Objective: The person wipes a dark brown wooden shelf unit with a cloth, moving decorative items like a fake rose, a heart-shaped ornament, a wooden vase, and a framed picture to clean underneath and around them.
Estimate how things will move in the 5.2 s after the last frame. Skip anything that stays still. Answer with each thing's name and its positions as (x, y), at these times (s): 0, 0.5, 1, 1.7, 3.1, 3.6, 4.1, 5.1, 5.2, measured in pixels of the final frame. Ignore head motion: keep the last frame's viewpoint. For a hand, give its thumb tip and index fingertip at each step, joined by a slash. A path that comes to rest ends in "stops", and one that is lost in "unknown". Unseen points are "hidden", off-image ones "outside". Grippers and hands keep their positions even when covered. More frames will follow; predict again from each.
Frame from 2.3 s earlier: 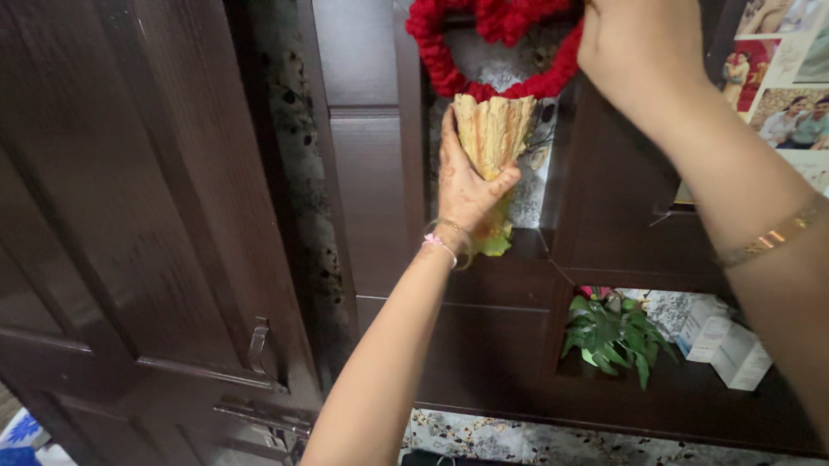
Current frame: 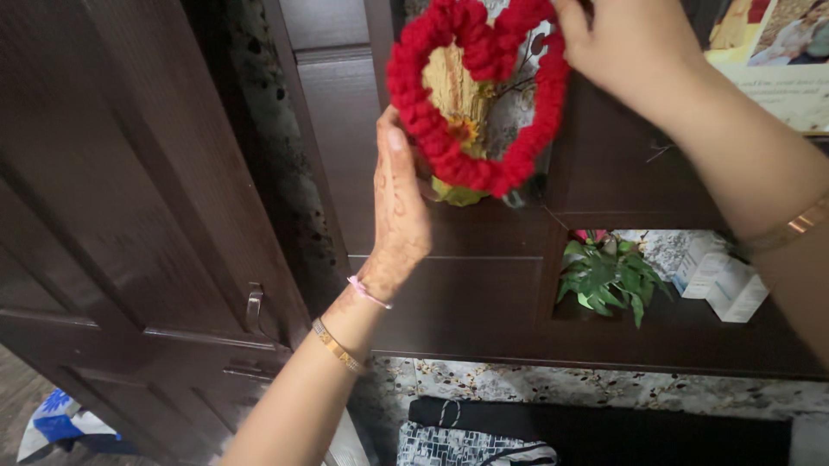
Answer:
red heart-shaped ornament: (479, 93) (470, 98) (452, 58) (374, 125) (510, 122) hidden hidden outside outside
wooden vase with flower motif: (456, 116) (456, 116) (456, 116) (479, 113) (609, 377) (506, 423) (506, 455) outside outside
left hand: (404, 129)/(404, 87) (451, 153)/(384, 86) (434, 86)/(348, 38) (262, 121)/(278, 98) (447, 110)/(429, 65) unknown
right hand: (560, 2)/(567, 2) (559, 54)/(556, 39) outside/(564, 11) (441, 158)/(517, 94) (583, 441)/(609, 371) (517, 465)/(526, 409) outside/(517, 446) outside outside

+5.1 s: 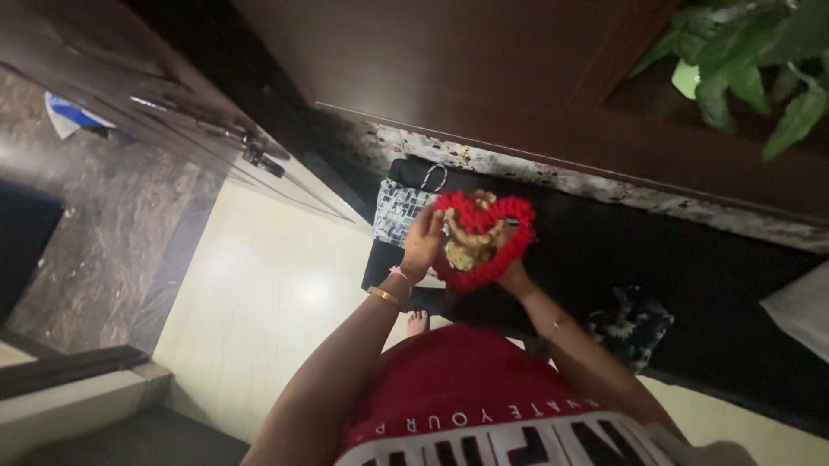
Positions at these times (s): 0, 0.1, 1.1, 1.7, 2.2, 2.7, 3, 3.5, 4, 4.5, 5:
red heart-shaped ornament: (482, 239) (484, 246) (486, 203) hidden hidden hidden hidden hidden hidden hidden hidden
left hand: (439, 214)/(439, 206) (443, 219)/(444, 211) (406, 151)/(413, 121) unknown
right hand: (472, 262)/(471, 238) (473, 260)/(468, 244) (553, 229)/(540, 198) unknown

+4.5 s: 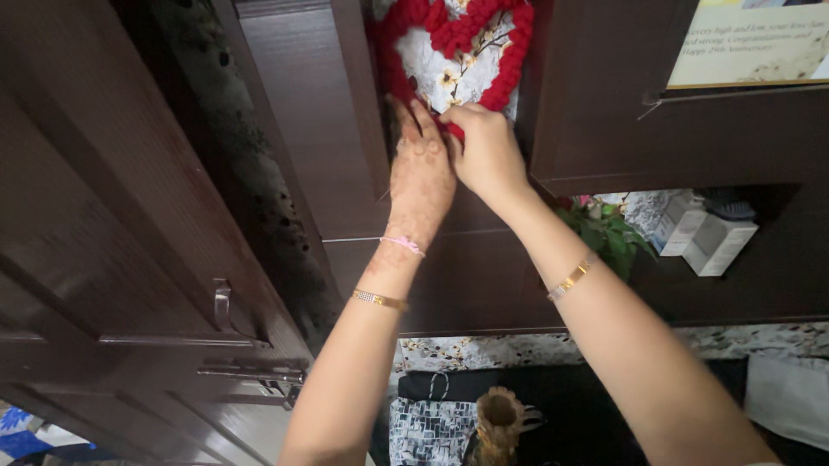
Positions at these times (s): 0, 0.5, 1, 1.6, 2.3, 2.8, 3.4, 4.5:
red heart-shaped ornament: (451, 54) (445, 50) (443, 52) (465, 36) stops
wooden vase with flower motif: (497, 427) (497, 427) (497, 427) (497, 427) (497, 430) (502, 424) (513, 433) (522, 410)
navy floral cloth: hidden hidden hidden hidden outside outside outside (616, 435)
left hand: (445, 141)/(412, 99) (455, 159)/(443, 114) (457, 136)/(463, 100) (461, 160)/(450, 116) (494, 423)/(492, 390) (508, 442)/(491, 392) (525, 449)/(509, 407) (582, 459)/(566, 397)
right hand: (452, 134)/(445, 118) (461, 159)/(463, 120) (469, 138)/(490, 74) (476, 190)/(483, 130) (510, 423)/(497, 394) (527, 458)/(517, 408) outside/(671, 445) outside/(623, 431)

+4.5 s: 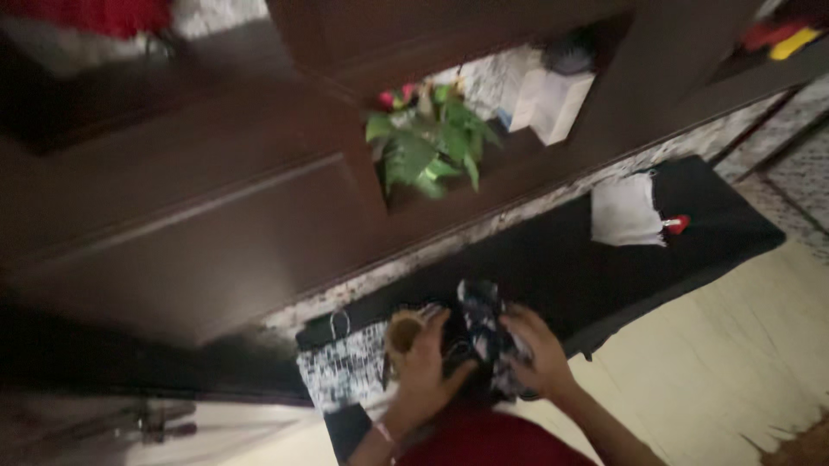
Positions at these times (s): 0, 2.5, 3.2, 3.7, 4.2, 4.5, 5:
left hand: (470, 362)/(444, 313) (320, 169)/(320, 147) unknown
right hand: (505, 355)/(501, 317) (369, 180)/(361, 162) unknown

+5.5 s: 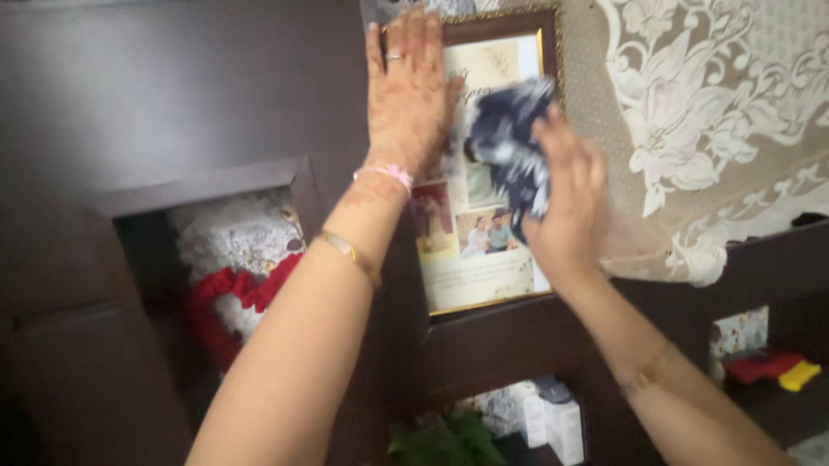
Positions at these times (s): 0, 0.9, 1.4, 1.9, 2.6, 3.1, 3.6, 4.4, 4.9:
navy floral cloth: (514, 149) (639, 173) (719, 229) outside outside outside outside outside outside
framed anniversary picture: (477, 175) (491, 173) (550, 209) outside outside outside outside outside outside
right hand: (532, 200)/(540, 129) (608, 182)/(648, 136) (673, 221)/(698, 187) outside outside outside outside outside outside

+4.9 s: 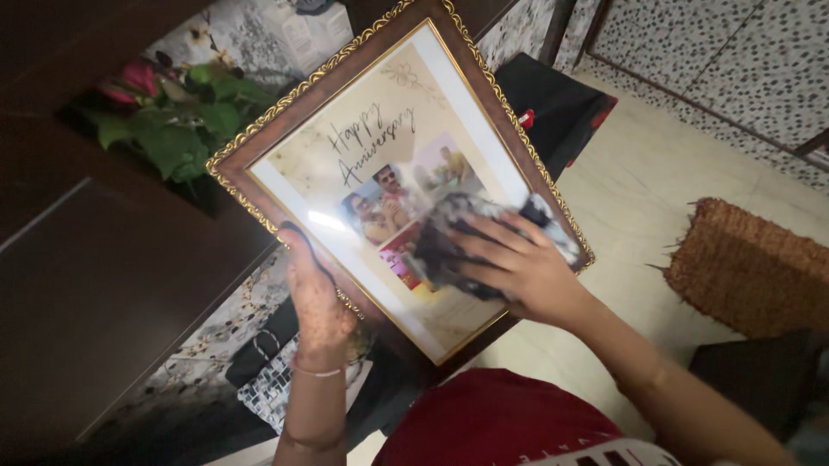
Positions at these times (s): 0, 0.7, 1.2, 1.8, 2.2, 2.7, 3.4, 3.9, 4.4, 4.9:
navy floral cloth: (479, 243) (533, 140) (606, 264) (633, 29) outside outside outside outside outside outside
framed anniversary picture: (404, 201) (437, 234) (435, 235) (468, 35) outside hidden hidden hidden hidden hidden
left hand: (280, 231)/(319, 212) (332, 245)/(367, 240) (327, 247)/(356, 231) (354, 170)/(291, 157) outside unknown
right hand: (495, 292)/(458, 266) (536, 196)/(532, 144) (611, 269)/(625, 242) (586, 40)/(600, 5) outside unknown

